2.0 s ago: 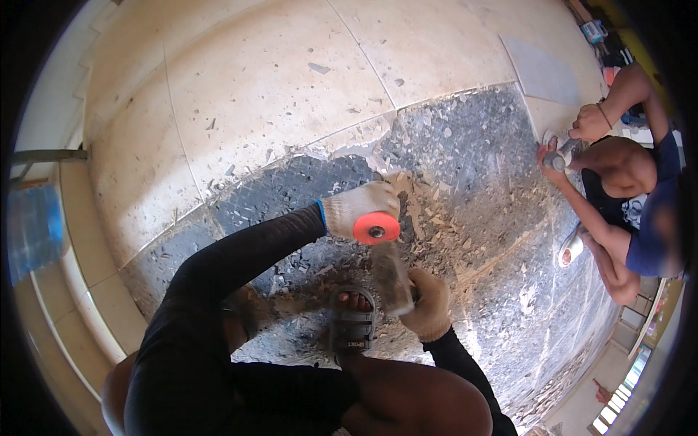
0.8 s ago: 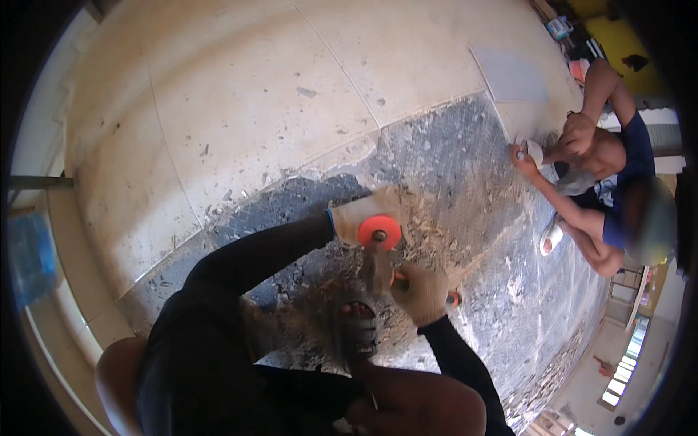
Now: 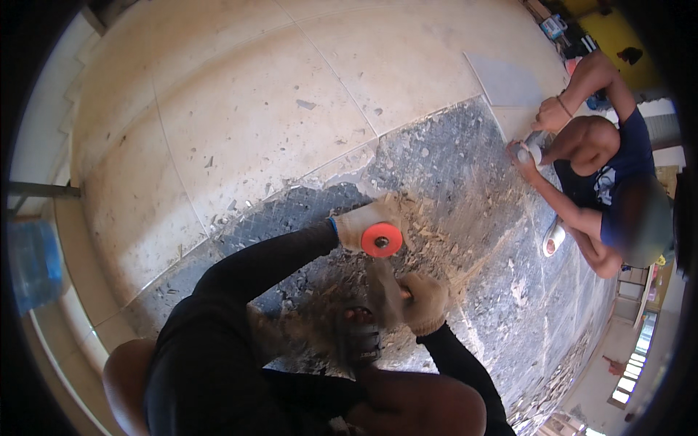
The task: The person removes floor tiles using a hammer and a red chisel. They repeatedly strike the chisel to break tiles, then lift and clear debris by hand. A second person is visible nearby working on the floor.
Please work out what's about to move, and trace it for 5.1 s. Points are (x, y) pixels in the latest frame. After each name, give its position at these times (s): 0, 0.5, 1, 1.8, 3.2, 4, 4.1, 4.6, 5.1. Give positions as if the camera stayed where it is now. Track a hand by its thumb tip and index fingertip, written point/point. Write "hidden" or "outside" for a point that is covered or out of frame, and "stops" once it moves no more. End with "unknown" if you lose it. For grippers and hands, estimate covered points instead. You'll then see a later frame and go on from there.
hammer with orange and black handle: (397, 291) (399, 293) (398, 284) (401, 292) (414, 323) (420, 267) (430, 301) (422, 294) (417, 294)
left hand: (386, 249)/(389, 237) (383, 253)/(386, 244) (388, 238)/(394, 228) (384, 249)/(391, 234) (386, 245)/(390, 233) (396, 240)/(399, 229) (396, 237)/(397, 227) stops
right hand: (391, 284)/(398, 281) (394, 285)/(398, 282) (395, 286)/(400, 279) (391, 285)/(394, 282) (395, 304)/(399, 299) (407, 270)/(411, 264) (403, 273)/(409, 264) (399, 266)/(402, 260) (395, 275)/(399, 270)

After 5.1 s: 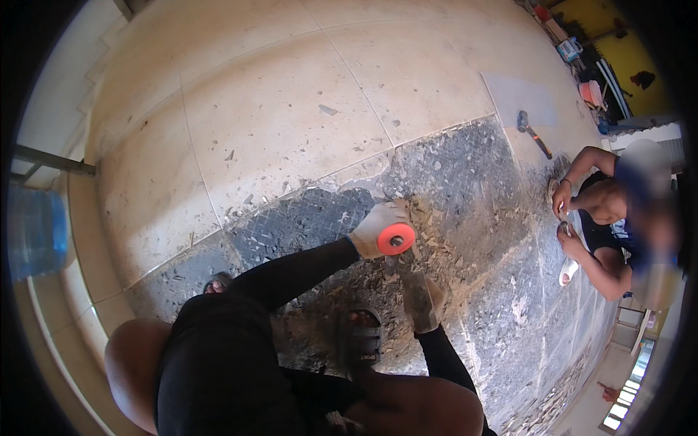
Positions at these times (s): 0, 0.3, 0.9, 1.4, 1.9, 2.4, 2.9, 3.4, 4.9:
hammer with orange and black handle: (420, 301) (412, 284) (424, 292) (427, 272) (431, 305) (422, 270) (404, 265) (416, 279) (419, 262)
right hand: (401, 281)/(404, 277) (402, 275)/(404, 274) (403, 289)/(409, 286) (409, 275)/(412, 268) (403, 271)/(405, 267) (402, 273)/(409, 265) (398, 276)/(402, 273) (400, 275)/(403, 273) (408, 276)/(411, 263)

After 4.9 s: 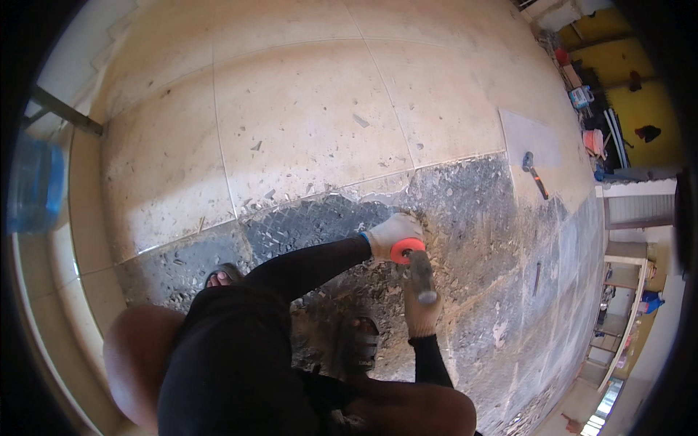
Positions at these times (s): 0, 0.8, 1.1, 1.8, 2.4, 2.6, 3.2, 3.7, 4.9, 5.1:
red chisel with round hand guard: (406, 249) (416, 235) (415, 252) (429, 243) (444, 210) (451, 197) (450, 195) (445, 192) stops
hammer with orange and black handle: (421, 278) (433, 315) (458, 308) (408, 320) (389, 327) (408, 319) (480, 242) (477, 245) (507, 260) (513, 261)
left hand: (408, 256)/(414, 247) (419, 243)/(424, 233) (417, 257)/(422, 249) (423, 242)/(428, 235) (440, 207)/(440, 201) (447, 193)/(446, 186) (446, 196)/(444, 186) (443, 189)/(437, 180) (439, 187)/(434, 178) (437, 187)/(433, 177)
right hand: (409, 290)/(413, 278) (411, 293)/(413, 289) (435, 294)/(438, 291) (395, 320)/(392, 326) (381, 336)/(378, 338) (403, 327)/(397, 330) (478, 240)/(473, 249) (478, 242)/(472, 250) (497, 256)/(488, 262) (505, 247)/(495, 252)

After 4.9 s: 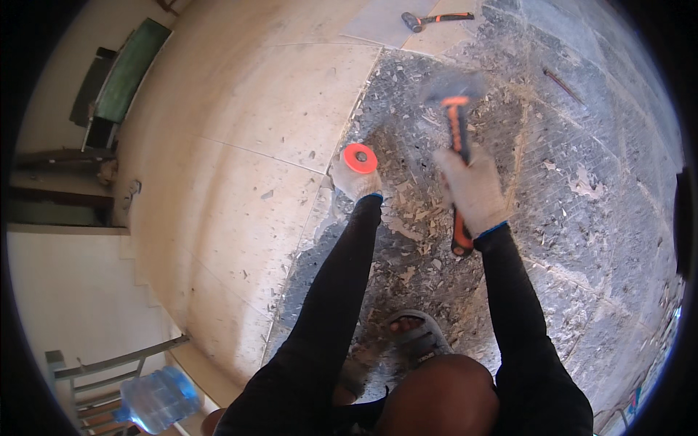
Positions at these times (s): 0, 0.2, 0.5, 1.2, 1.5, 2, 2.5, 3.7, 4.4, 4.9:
red chisel with round hand guard: (359, 159) (358, 160) (355, 157) (385, 187) (360, 229) (360, 229) (360, 229) (360, 229) (362, 249) (383, 267)
hammer with orange and black handle: (459, 142) (464, 135) (423, 155) (426, 196) (437, 238) (431, 238) (431, 238) (431, 238) (432, 244) (436, 238)
left hand: (363, 153)/(352, 154) (363, 155)/(352, 154) (362, 152)/(354, 149) (383, 189)/(379, 172) (352, 248)/(340, 233) (298, 263)/(279, 256) (297, 262)/(281, 254) (297, 258)/(285, 245) (360, 247)/(370, 236) (404, 272)/(395, 255)
right hand: (437, 157)/(443, 170) (427, 143)/(434, 155) (411, 170)/(422, 178) (417, 208)/(424, 215) (431, 250)/(447, 250) (321, 228)/(326, 208) (311, 228)/(303, 214) (658, 317)/(656, 320) (432, 250)/(453, 240) (432, 246)/(446, 243)

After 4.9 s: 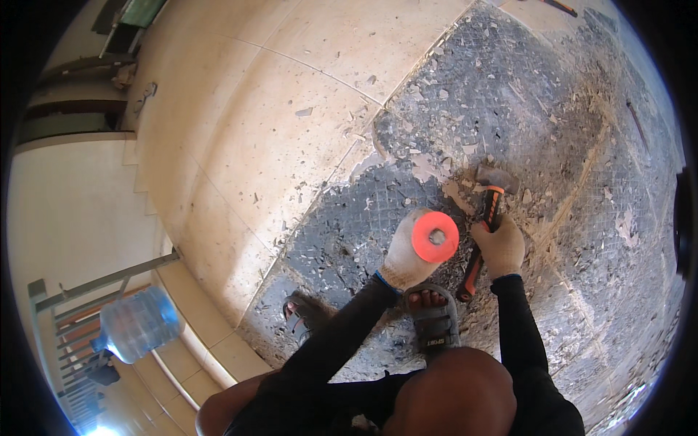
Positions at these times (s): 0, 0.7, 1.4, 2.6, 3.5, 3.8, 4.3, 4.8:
red chisel with round hand guard: (433, 237) (431, 111) (395, 96) (404, 98) (403, 99) (407, 101) (409, 103) (264, 225)
hammer with orange and black handle: (489, 219) (496, 228) (537, 128) (514, 94) (612, 98) (511, 134) (558, 151) (447, 250)
left hand: (449, 246)/(444, 224) (443, 116)/(436, 110) (412, 116)/(409, 99) (413, 116)/(413, 104) (409, 118)/(409, 104) (412, 119)/(410, 105) (417, 127)/(410, 113) (279, 237)/(277, 227)
right hand: (478, 225)/(491, 226) (488, 242)/(488, 247) (517, 160)/(523, 159) (494, 130)/(499, 135) (552, 63)/(533, 81) (487, 160)/(486, 167) (524, 162)/(520, 177) (457, 262)/(468, 254)

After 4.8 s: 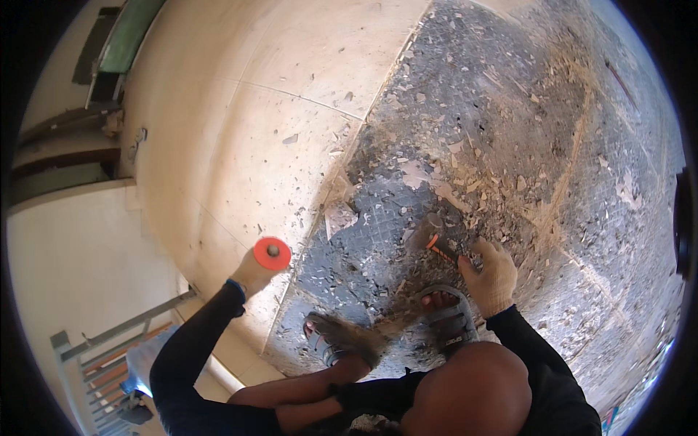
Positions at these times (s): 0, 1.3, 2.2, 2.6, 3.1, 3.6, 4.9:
red chisel with round hand guard: (270, 255) (297, 267) (301, 222) (324, 165) (350, 147) (347, 154) (367, 143)
hammer with orange and black handle: (448, 252) (443, 263) (443, 263) (443, 263) (445, 261) (440, 271) (581, 145)
broken beige tile piece: (339, 218) (337, 220) (415, 235) hidden hidden hidden hidden
left hand: (287, 264)/(283, 254) (304, 276)/(297, 270) (310, 229)/(313, 215) (331, 166)/(333, 148) (365, 157)/(366, 149) (362, 162)/(363, 159) (383, 161)/(379, 146)
right hand: (461, 261)/(471, 251) (346, 218)/(351, 202) (435, 261)/(428, 250) (657, 308)/(658, 302) (464, 279)/(476, 264) (450, 283)/(464, 276) (503, 156)/(508, 155)

